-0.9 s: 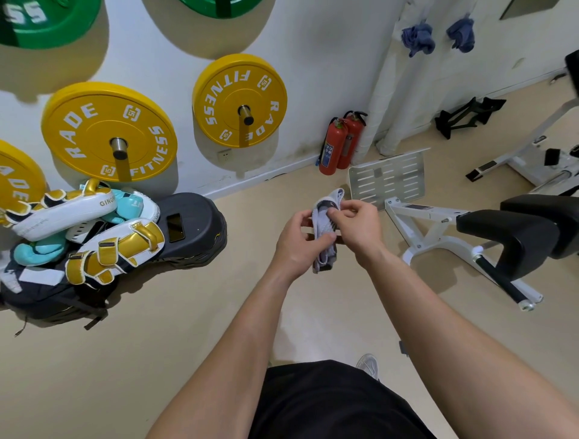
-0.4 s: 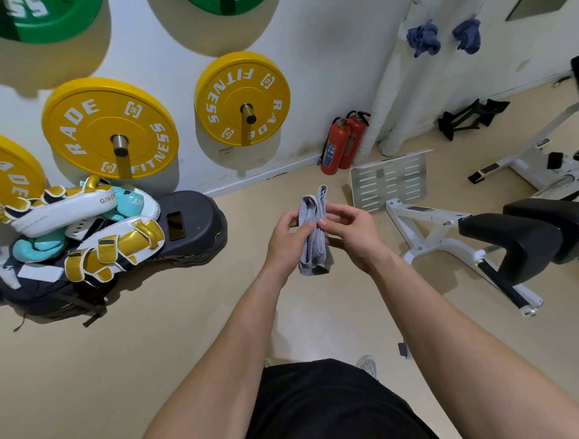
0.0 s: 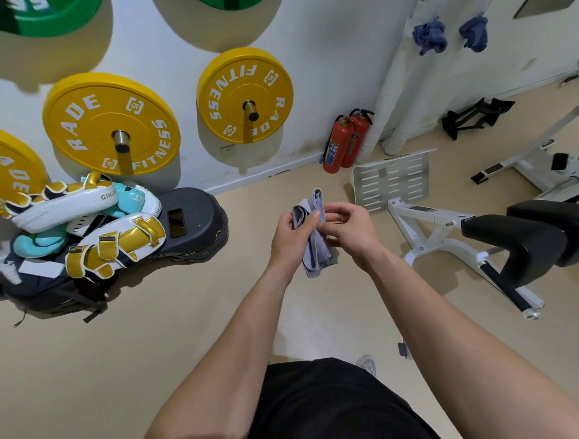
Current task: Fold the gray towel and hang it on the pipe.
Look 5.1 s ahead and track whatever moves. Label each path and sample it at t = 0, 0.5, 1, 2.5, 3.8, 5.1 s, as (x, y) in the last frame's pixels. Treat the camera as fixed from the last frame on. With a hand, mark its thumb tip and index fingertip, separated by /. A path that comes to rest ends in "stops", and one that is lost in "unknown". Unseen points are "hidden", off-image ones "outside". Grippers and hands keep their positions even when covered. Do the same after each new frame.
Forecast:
gray towel: (314, 234) (315, 234) (326, 236) (467, 160) outside outside
left hand: (315, 212)/(309, 218) (259, 220)/(264, 227) (260, 226)/(261, 234) (441, 142)/(437, 148) outside outside
right hand: (318, 228)/(319, 213) (365, 217)/(352, 219) (390, 197)/(392, 211) (485, 148)/(482, 143) outside outside

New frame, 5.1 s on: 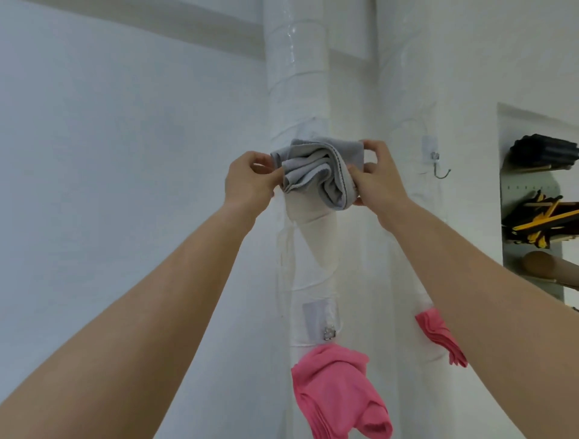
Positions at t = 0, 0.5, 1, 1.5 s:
gray towel: (320, 171) (317, 172) (322, 175) (321, 183)
left hand: (283, 171)/(273, 165) (302, 125)/(290, 169) (310, 173)/(315, 149) (308, 167)/(320, 155)
right hand: (344, 164)/(353, 150) (328, 162)/(329, 140) (316, 192)/(323, 164) (325, 157)/(322, 162)

